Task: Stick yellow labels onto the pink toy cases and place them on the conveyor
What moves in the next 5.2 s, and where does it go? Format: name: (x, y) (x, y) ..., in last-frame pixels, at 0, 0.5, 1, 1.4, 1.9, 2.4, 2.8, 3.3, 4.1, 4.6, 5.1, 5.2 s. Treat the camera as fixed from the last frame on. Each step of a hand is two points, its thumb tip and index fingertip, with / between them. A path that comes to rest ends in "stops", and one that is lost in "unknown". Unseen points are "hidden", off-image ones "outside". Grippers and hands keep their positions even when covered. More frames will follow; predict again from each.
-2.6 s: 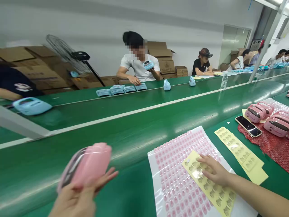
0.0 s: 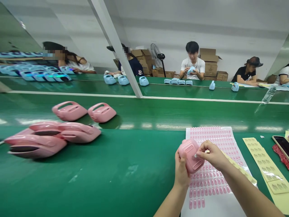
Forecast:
pink toy case with handle: (191, 156) (190, 156) (184, 154) (184, 154) (184, 154) (179, 154) (179, 153) (179, 153) (181, 155) (188, 153) (204, 159) (204, 160)
yellow label sheet: (237, 169) (237, 169) (237, 169) (228, 167) (234, 168) stops
small silvery label: (196, 156) (194, 157) (178, 155) (176, 156) (174, 157) hidden hidden hidden hidden hidden hidden hidden
left hand: (183, 151)/(185, 142) (184, 151)/(183, 144) (173, 148)/(181, 142) (173, 149)/(179, 141) (172, 152)/(182, 143) (170, 153)/(177, 144) (169, 153)/(178, 145) (170, 154)/(179, 143) (176, 154)/(182, 143) (181, 153)/(181, 141) (201, 176)/(196, 150) (201, 177)/(197, 151)
right hand: (196, 153)/(198, 155) (196, 154)/(197, 156) (220, 140)/(220, 143) (218, 144)/(217, 142) (220, 128)/(216, 128) (188, 153)/(189, 155) (187, 154)/(190, 143) (188, 154)/(188, 145) (189, 150)/(191, 144) (215, 127)/(213, 127) (206, 149)/(206, 149) (205, 155)/(206, 155)

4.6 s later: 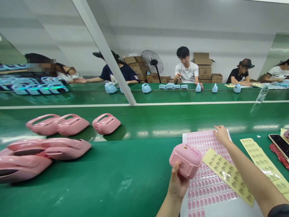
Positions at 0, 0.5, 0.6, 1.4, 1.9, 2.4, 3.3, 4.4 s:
pink toy case with handle: (186, 160) (203, 165) (204, 166) (205, 168) (204, 167) (204, 167) (206, 164) (229, 113)
left hand: (178, 162)/(179, 148) (201, 183)/(194, 156) (201, 185)/(195, 157) (204, 183)/(201, 155) (205, 181)/(200, 155) (205, 181)/(200, 155) (198, 182)/(192, 152) (217, 200)/(224, 181)
right hand: (213, 130)/(211, 130) (204, 154)/(204, 154) (203, 161)/(204, 161) (205, 164)/(206, 166) (208, 165)/(202, 162) (207, 165)/(201, 160) (206, 146)/(211, 152) (220, 133)/(219, 129)

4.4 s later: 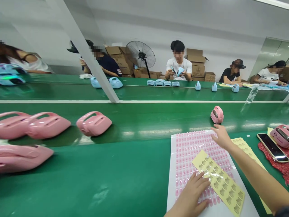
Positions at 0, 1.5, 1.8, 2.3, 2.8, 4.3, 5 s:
pink toy case with handle: (94, 124) (94, 124) (94, 124) (94, 124) (94, 124) (112, 124) (152, 145)
right hand: (211, 134)/(211, 129) (209, 155)/(208, 156) (209, 155)/(208, 157) (211, 158)/(207, 159) (210, 161)/(207, 160) (210, 165)/(210, 166) (192, 145)/(197, 130)

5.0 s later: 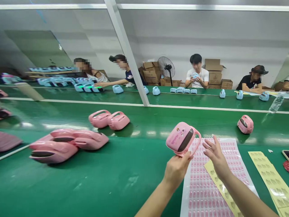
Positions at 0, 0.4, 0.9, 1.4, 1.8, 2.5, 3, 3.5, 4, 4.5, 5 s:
pink toy case with handle: (182, 139) (205, 172) (208, 175) (199, 170) (199, 170) (197, 170) (191, 166) (192, 165) (187, 166) stops
small silvery label: hidden hidden (219, 138) (203, 168) (203, 170) (199, 171) (184, 166) hidden hidden hidden hidden
left hand: (190, 157)/(191, 155) (186, 176)/(184, 167) (189, 162)/(202, 157) (191, 166)/(187, 155) (191, 166)/(187, 156) (191, 165)/(186, 156) (180, 160)/(185, 153) (181, 160)/(190, 154) (180, 165)/(188, 155) stops
right hand: (207, 150)/(213, 136) (213, 158)/(216, 140) (216, 150)/(219, 139) (203, 167)/(206, 168) (203, 167)/(205, 170) (203, 174)/(201, 176) (218, 164)/(218, 166) (221, 138)/(218, 138) (200, 161)/(202, 166) (197, 166)/(197, 173) (199, 166)/(199, 171)

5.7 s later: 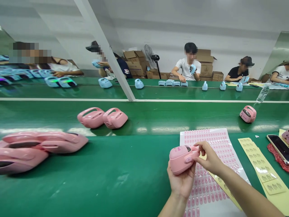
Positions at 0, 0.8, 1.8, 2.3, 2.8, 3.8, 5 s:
pink toy case with handle: (183, 159) (182, 160) (179, 159) (179, 159) (178, 159) (179, 159) (200, 161)
left hand: (176, 159)/(183, 149) (176, 160)/(183, 149) (170, 160)/(179, 150) (169, 160)/(179, 149) (166, 161)/(175, 149) (170, 160)/(179, 149) (204, 173)/(193, 150)
right hand: (194, 159)/(193, 149) (192, 160)/(190, 161) (190, 159)/(185, 159) (191, 159)/(189, 161) (191, 160)/(192, 160) (186, 160)/(192, 152) (208, 131)/(206, 133)

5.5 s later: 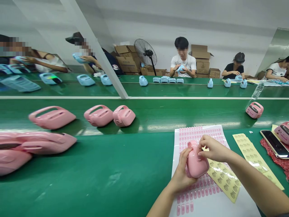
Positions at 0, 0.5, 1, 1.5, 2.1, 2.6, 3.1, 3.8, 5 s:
pink toy case with handle: (197, 160) (197, 160) (196, 160) (197, 161) (211, 110) (223, 112) stops
pink toy case with handle: (124, 116) (124, 116) (124, 116) (124, 116) (124, 116) (129, 117) (166, 122) (183, 155) (190, 161)
small silvery label: hidden hidden hidden hidden hidden hidden hidden (205, 138) (196, 156)
left hand: (195, 176)/(192, 150) (197, 174)/(193, 149) (195, 173)/(192, 148) (196, 175)/(192, 150) (179, 153)/(177, 146) (129, 113)/(129, 113) (176, 133)/(175, 132) (169, 148)/(178, 145) (182, 155)/(179, 146)
right hand: (199, 157)/(198, 157) (201, 157)/(198, 159) (203, 157)/(195, 154) (197, 149)/(196, 140) (215, 113)/(215, 112) (223, 118)/(224, 115) (187, 134)/(187, 131) (203, 142)/(201, 140) (197, 151)/(199, 154)

